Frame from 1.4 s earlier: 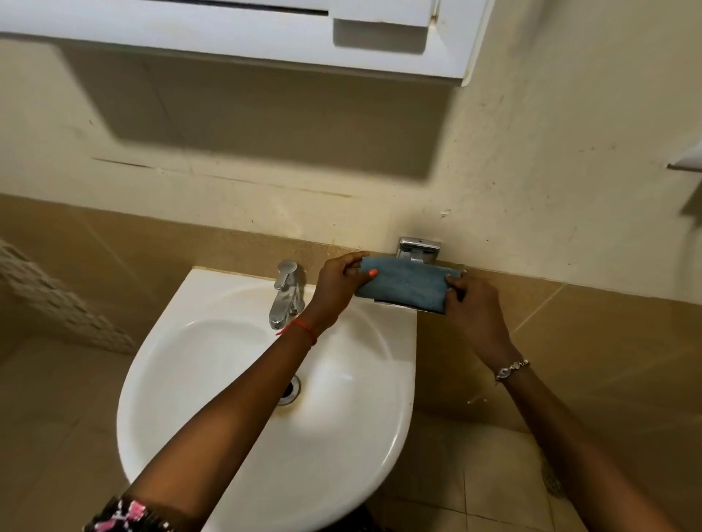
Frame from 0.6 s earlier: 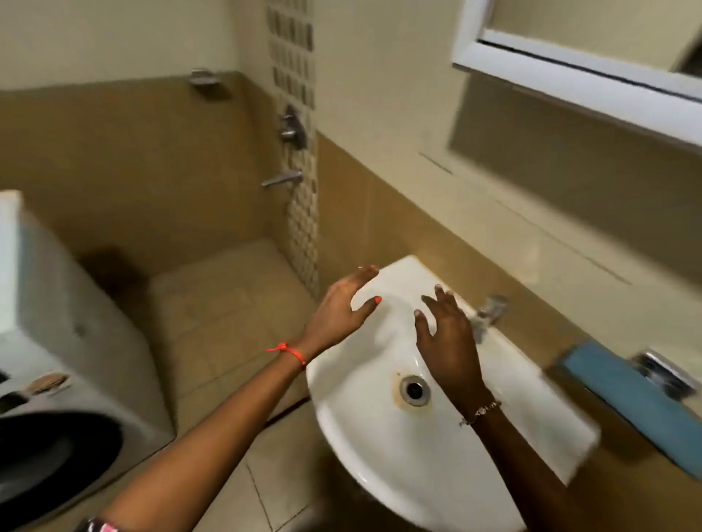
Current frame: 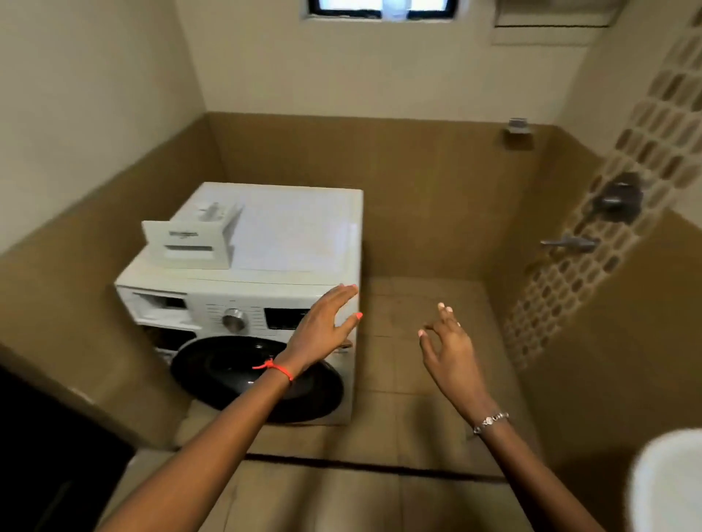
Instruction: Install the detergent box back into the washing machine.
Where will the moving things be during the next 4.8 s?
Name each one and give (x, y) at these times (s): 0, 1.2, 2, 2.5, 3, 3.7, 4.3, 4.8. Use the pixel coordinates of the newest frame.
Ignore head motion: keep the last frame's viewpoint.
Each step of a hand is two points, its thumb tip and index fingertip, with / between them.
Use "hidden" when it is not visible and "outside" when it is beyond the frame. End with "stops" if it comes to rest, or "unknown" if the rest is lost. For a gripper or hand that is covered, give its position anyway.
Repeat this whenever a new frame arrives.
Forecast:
white detergent drawer: (197, 234) (179, 199) (75, 250) (68, 331) (94, 334) (101, 321) (113, 307) (121, 294)
left hand: (360, 312)/(359, 284) (185, 216)/(191, 231) (70, 287)/(76, 292) (38, 391)/(59, 392) (73, 393)/(83, 389) (97, 366)/(103, 370) (121, 348)/(124, 346) (139, 318)/(143, 319)
right hand: (422, 337)/(423, 336) (242, 247)/(242, 240) (195, 269)/(203, 253) stops

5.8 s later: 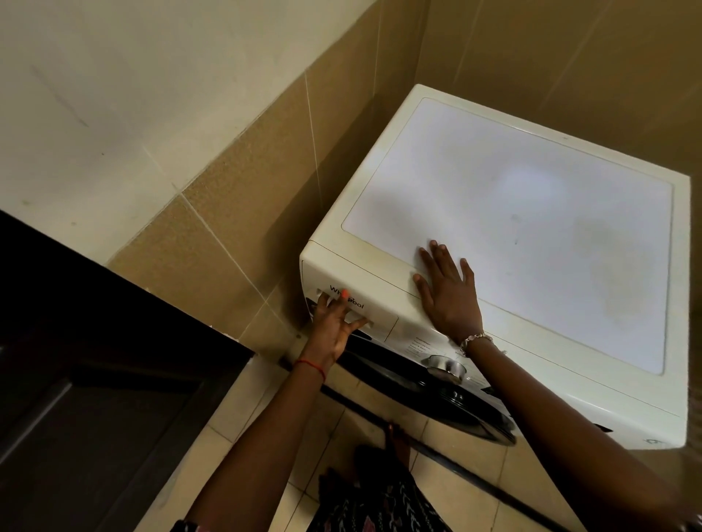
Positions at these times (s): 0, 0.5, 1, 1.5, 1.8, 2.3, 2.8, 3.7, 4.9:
white detergent drawer: (350, 299) (351, 301) (330, 339) (318, 358) (325, 345) (347, 308) (351, 303) (320, 350) (341, 313)
left hand: (346, 294)/(343, 282) (346, 293)/(342, 280) (312, 351)/(311, 336) (302, 378)/(301, 359) (313, 353)/(310, 332) (341, 301)/(336, 287) (346, 293)/(340, 282) (301, 372)/(299, 351) (341, 311)/(339, 305)

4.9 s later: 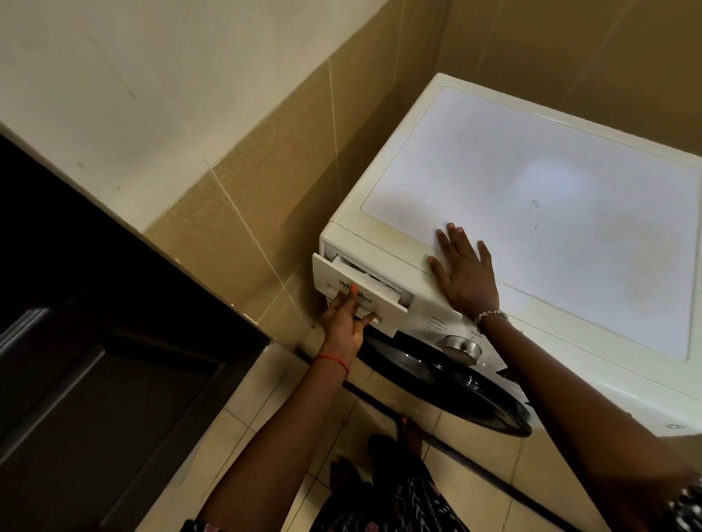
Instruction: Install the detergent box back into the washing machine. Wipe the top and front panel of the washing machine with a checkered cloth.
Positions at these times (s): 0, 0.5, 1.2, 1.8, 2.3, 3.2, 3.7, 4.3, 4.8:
white detergent drawer: (360, 289) (368, 279) (374, 288) stops
left hand: (359, 290)/(356, 285) (366, 274)/(364, 270) (399, 253)/(373, 218) (588, 254)/(553, 231) outside outside outside unknown
right hand: (434, 258)/(441, 230) (434, 258)/(441, 228) (434, 257)/(442, 229) (606, 284)/(611, 251) outside outside outside unknown

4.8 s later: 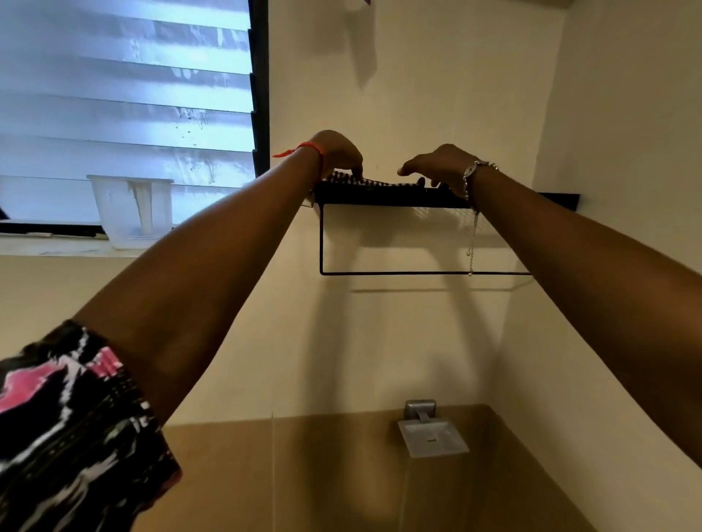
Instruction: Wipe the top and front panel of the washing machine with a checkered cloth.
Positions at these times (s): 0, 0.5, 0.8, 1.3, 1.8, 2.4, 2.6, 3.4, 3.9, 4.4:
checkered cloth: (378, 182) (376, 182) (383, 155) (372, 124) (143, 494) hidden hidden hidden hidden hidden
left hand: (360, 172)/(342, 163) (344, 169)/(341, 181) (345, 152)/(353, 151) (316, 87)/(317, 79) outside/(56, 367) unknown
right hand: (397, 171)/(413, 174) (406, 176)/(407, 166) (401, 151)/(397, 148) (416, 107)/(400, 106) outside/(152, 483) unknown

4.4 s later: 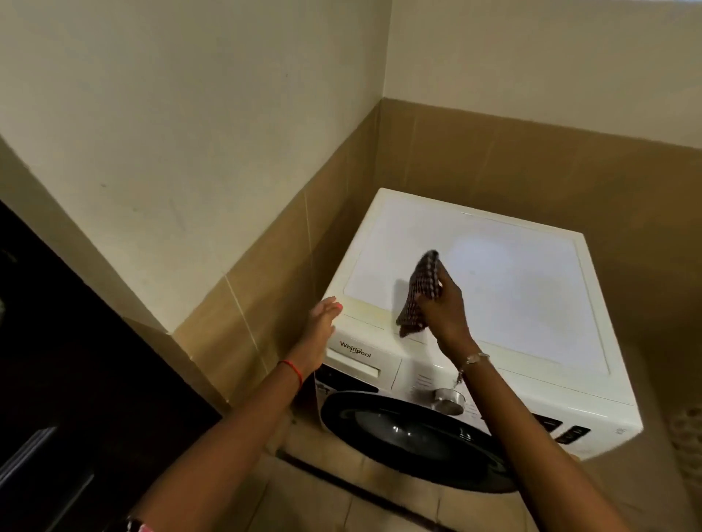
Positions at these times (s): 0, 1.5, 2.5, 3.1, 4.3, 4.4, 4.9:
checkered cloth: (420, 293) (375, 235) (397, 197) (462, 215) (439, 273) (439, 268) (435, 335)
left hand: (341, 309)/(339, 301) (358, 252)/(348, 237) (369, 237)/(361, 224) (369, 240)/(364, 227) (367, 254)/(363, 239) (367, 258)/(363, 242) (385, 279)/(376, 256)
right hand: (424, 297)/(432, 258) (348, 238)/(355, 226) (376, 195)/(384, 184) (439, 206)/(458, 201) (414, 277)/(424, 260) (410, 265)/(425, 250) (407, 333)/(418, 309)

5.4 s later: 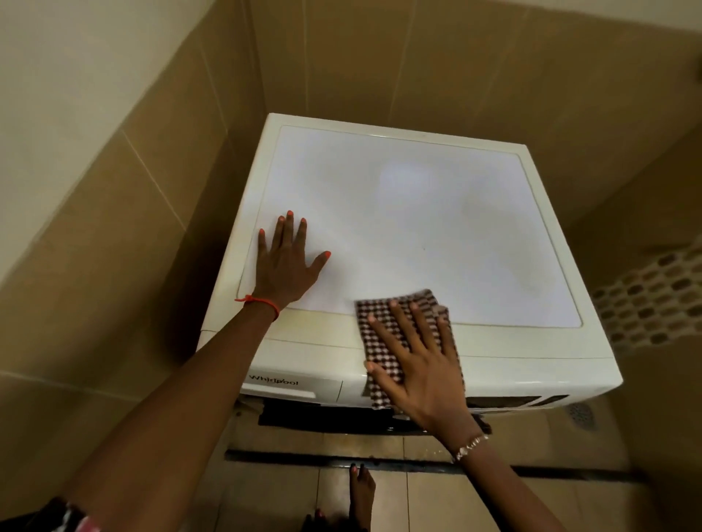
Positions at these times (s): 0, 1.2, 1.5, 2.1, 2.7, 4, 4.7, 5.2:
checkered cloth: (409, 349) (399, 208) (426, 174) (417, 148) (427, 143) (514, 153) (469, 183) (531, 206)
left hand: (326, 251)/(300, 216) (352, 188)/(337, 163) (356, 178)/(339, 153) (356, 178)/(339, 152) (356, 179)/(339, 154) (418, 177)/(400, 154) (426, 183)/(402, 151) (425, 200)/(399, 168)
right hand: (371, 359)/(377, 312) (383, 215)/(378, 194) (399, 174)/(407, 152) (388, 149)/(399, 128) (401, 141)/(411, 123) (489, 153)/(504, 133) (448, 186)/(447, 164) (503, 204)/(512, 185)

